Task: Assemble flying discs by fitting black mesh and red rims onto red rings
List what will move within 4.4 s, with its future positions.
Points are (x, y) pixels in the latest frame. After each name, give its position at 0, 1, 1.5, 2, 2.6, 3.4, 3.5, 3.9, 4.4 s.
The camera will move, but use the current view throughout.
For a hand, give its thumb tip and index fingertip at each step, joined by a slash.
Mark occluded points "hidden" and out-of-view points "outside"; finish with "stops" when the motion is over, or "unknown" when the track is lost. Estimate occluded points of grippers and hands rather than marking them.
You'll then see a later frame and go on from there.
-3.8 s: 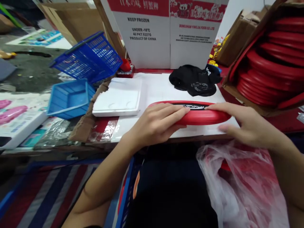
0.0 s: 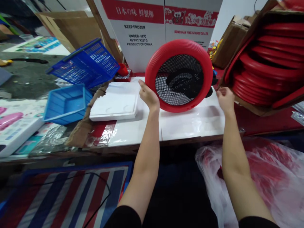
red flying disc with black mesh center: (179, 76) (193, 78) (186, 77) (193, 83) (184, 76) (186, 85) (185, 83) (192, 82) (203, 124)
left hand: (138, 76)/(153, 86) (151, 83)/(162, 94) (142, 91)/(156, 91) (135, 91)/(154, 95) (131, 100)/(139, 87) (140, 109)/(140, 93) (140, 109)/(141, 93) (147, 107)/(157, 93) (141, 101)/(159, 106)
right hand: (218, 87)/(219, 91) (228, 79)/(220, 82) (225, 82)/(217, 85) (216, 91)/(213, 85) (210, 101)/(206, 91) (198, 106)/(193, 95) (198, 106)/(193, 94) (196, 106)/(192, 96) (204, 107)/(193, 107)

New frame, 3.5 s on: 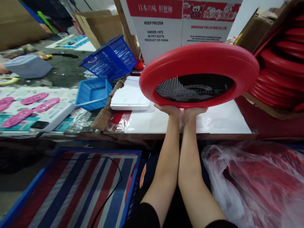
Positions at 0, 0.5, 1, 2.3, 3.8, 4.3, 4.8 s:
red flying disc with black mesh center: (198, 79) (205, 79) (214, 121) (184, 151) (187, 143) (180, 146) (187, 142)
left hand: (154, 101)/(155, 87) (159, 101)/(170, 88) (156, 94)/(172, 100) (178, 164)/(174, 146) (195, 151)/(185, 141) (189, 162)/(184, 149) (187, 141)/(176, 140)
right hand: (209, 103)/(205, 91) (207, 103)/(203, 92) (215, 104)/(203, 104) (200, 160)/(194, 145) (216, 159)/(209, 120) unknown

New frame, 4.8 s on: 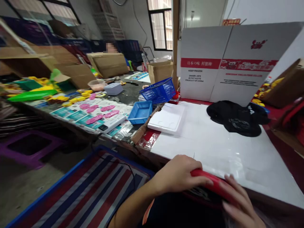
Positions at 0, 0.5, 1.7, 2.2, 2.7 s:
red flying disc with black mesh center: (214, 188) (214, 173) (200, 197) (184, 156) (52, 184)
left hand: (215, 188)/(200, 179) (201, 175)/(188, 158) (187, 210)/(188, 181) (142, 220)/(143, 194) unknown

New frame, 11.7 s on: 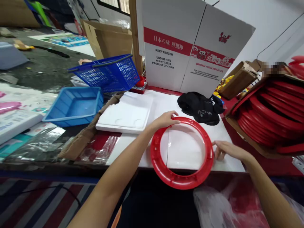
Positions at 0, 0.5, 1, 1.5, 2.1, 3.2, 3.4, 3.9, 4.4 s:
red plastic ring: (182, 153) (176, 149) (178, 154) (183, 142) stops
black mesh with Throw Ball logo: (205, 115) (210, 109) (222, 114) (190, 137) (180, 139) (183, 140) (181, 143) stops
left hand: (182, 121)/(180, 118) (173, 121)/(174, 119) (166, 130)/(167, 123) (189, 119)/(192, 122) (180, 122)/(180, 122) (181, 147)/(182, 126) (178, 150)/(183, 126) (180, 126)/(179, 126) (184, 122)/(186, 120)
right hand: (215, 138)/(215, 143) (216, 105)/(212, 107) (217, 109)/(210, 110) (196, 119)/(197, 120) (191, 133)/(188, 130) (194, 126)/(192, 123) (199, 130)/(197, 130) (187, 124)/(186, 122) unknown

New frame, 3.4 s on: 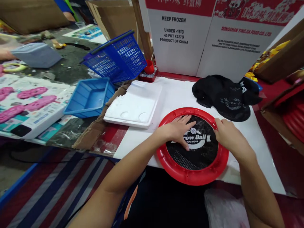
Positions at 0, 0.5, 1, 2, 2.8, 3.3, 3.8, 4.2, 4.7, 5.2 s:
black mesh with Throw Ball logo: (192, 142) (191, 142) (191, 143) (191, 140) (191, 140) (191, 137) (194, 135) (195, 139) (190, 142) (190, 141)
left hand: (188, 150)/(196, 121) (192, 121)/(191, 121) (198, 118)/(200, 115) (197, 113)/(200, 116) (197, 114)/(200, 117) (189, 116)/(195, 116) (190, 154)/(192, 156) (189, 162)/(195, 160) (183, 171)/(186, 177) (182, 171)/(186, 177)
right hand: (217, 129)/(215, 127) (201, 119)/(200, 117) unknown

